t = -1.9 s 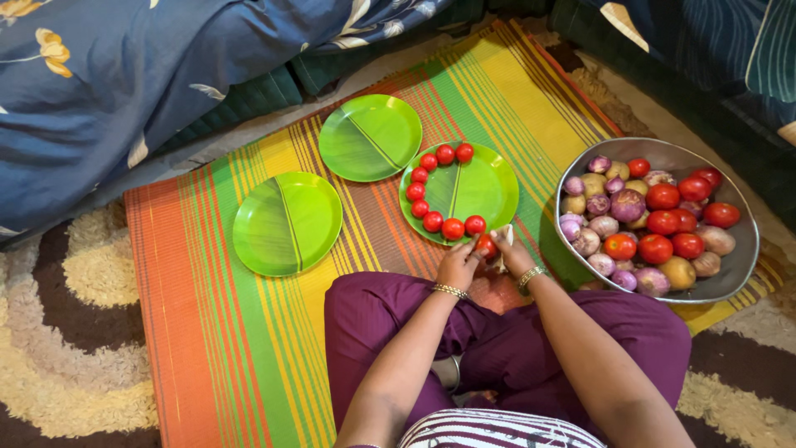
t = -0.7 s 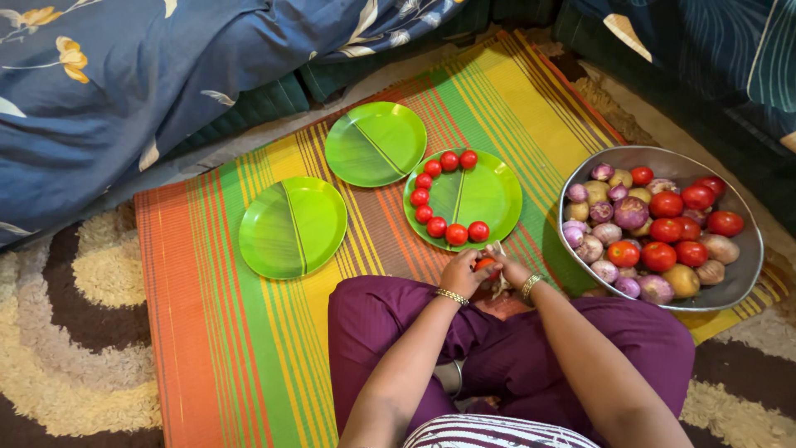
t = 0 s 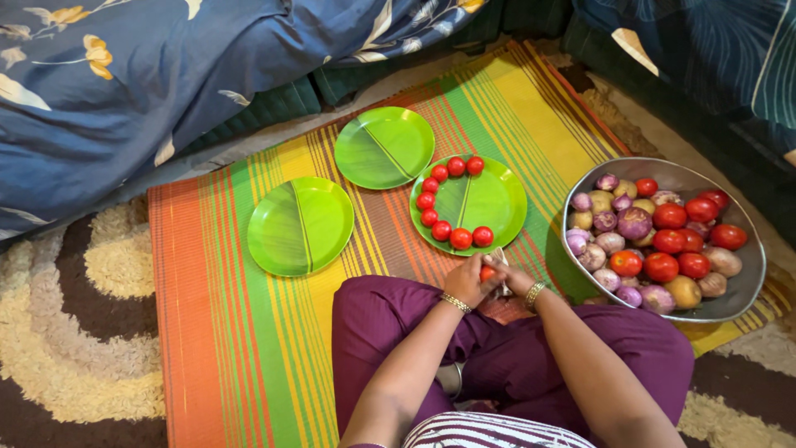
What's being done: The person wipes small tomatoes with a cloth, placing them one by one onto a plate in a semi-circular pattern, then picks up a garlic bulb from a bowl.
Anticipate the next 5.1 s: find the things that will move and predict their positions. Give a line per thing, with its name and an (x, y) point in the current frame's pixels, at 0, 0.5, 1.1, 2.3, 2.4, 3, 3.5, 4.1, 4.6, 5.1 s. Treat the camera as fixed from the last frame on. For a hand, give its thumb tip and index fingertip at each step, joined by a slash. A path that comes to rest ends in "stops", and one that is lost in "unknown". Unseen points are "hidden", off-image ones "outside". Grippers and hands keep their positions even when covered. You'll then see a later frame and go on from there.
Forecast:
red tomato: (490, 272) (488, 268) (486, 261) (488, 255) (487, 257) (487, 253) stops
small white cloth: (501, 269) (506, 258) (505, 246) (503, 247) (502, 248) (500, 246) (504, 245) (498, 248) (502, 247) (508, 245)
left hand: (503, 273)/(482, 259) (491, 266)/(485, 250) (498, 274)/(480, 248) (497, 269)/(485, 243) (498, 269)/(484, 243) (491, 269)/(478, 237) stops
right hand: (490, 261)/(486, 275) (491, 251)/(491, 258) (494, 243)/(492, 248) (493, 245)/(489, 252) (494, 245)/(490, 257) (483, 253)/(483, 250) (495, 241)/(491, 248) (481, 252)/(483, 260) (498, 237)/(488, 252) (501, 240)/(496, 241)

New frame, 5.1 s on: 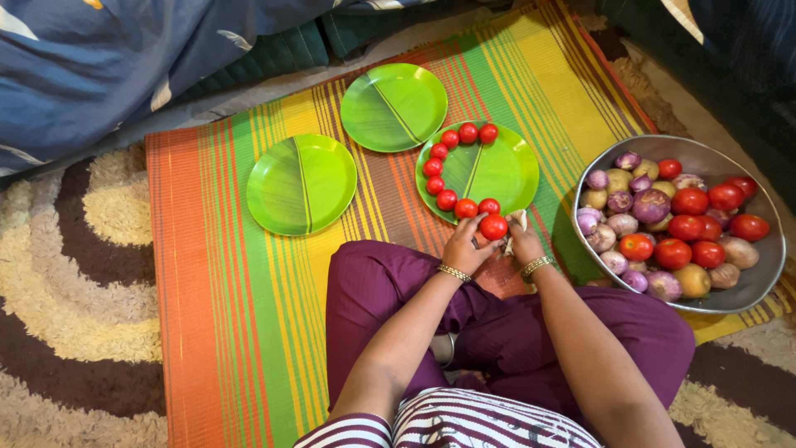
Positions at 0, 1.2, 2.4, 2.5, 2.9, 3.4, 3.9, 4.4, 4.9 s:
red tomato: (494, 227) (502, 267) (529, 243) (523, 241) (512, 251) (510, 246) (494, 232) (497, 232) (502, 234)
small white cloth: (517, 224) (518, 247) (538, 209) (527, 211) (519, 229) (529, 233) (516, 223) (519, 222) (524, 223)
left hand: (500, 244)/(484, 213) (518, 278)/(494, 240) (555, 263)/(527, 208) (547, 260)/(520, 208) (533, 270)/(511, 222) (516, 266)/(509, 221) (505, 243)/(490, 213) (492, 230)/(494, 211) (506, 249)/(497, 218)
right hand: (510, 218)/(504, 219) (499, 245)/(503, 244) (535, 215)/(534, 203) (527, 214)/(518, 204) (507, 233)/(509, 222) (524, 230)/(513, 241) (511, 220)/(501, 229) (510, 220)/(503, 221) (519, 218)/(505, 230)

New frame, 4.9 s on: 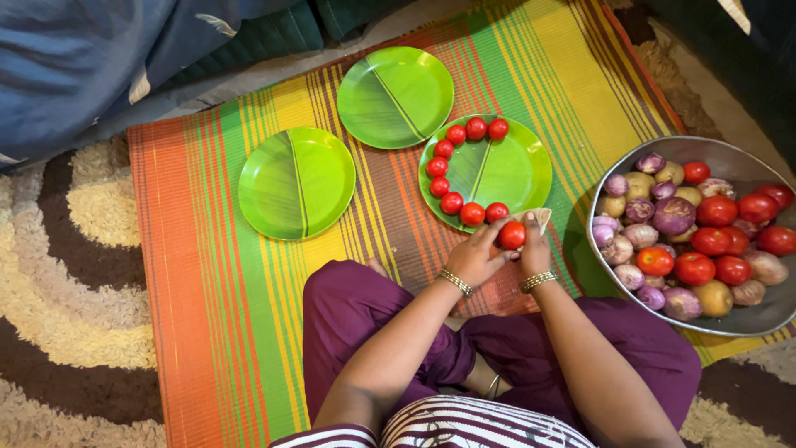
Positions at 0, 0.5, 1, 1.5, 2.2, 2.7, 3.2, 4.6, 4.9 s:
red tomato: (511, 234) (503, 228) (502, 224) (507, 222) (497, 220) (473, 214) (487, 219) (492, 229) (488, 229)
small white cloth: (537, 220) (530, 220) (523, 218) (530, 218) (525, 219) (521, 217) (494, 231) (503, 224) (501, 224)
left hand: (514, 254)/(507, 218) (500, 232)/(492, 212) (497, 226)/(494, 208) (511, 245)/(498, 210) (510, 237)/(487, 209) (456, 207)/(475, 228) (487, 219)/(483, 233) (472, 216)/(483, 244) (470, 215)/(483, 242)
right hand: (532, 215)/(516, 226) (524, 215)/(515, 216) (517, 218)/(506, 216) (523, 217)/(509, 214) (534, 213)/(510, 209) (509, 223)/(524, 198) (488, 241)/(502, 202) stops

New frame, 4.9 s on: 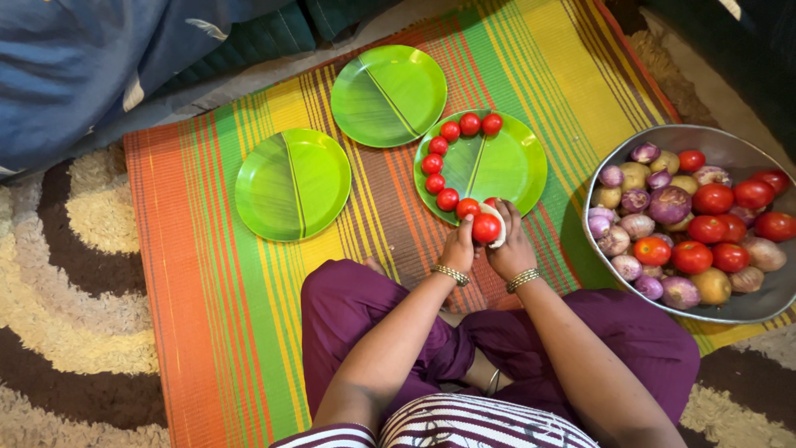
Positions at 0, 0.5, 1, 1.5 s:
left hand: (466, 214)/(481, 241) (465, 216)/(471, 223) (478, 218)/(480, 219) (480, 216)/(472, 204)
right hand: (485, 240)/(498, 202) (488, 240)/(500, 202) (484, 241)/(488, 207) (484, 240)/(482, 203)

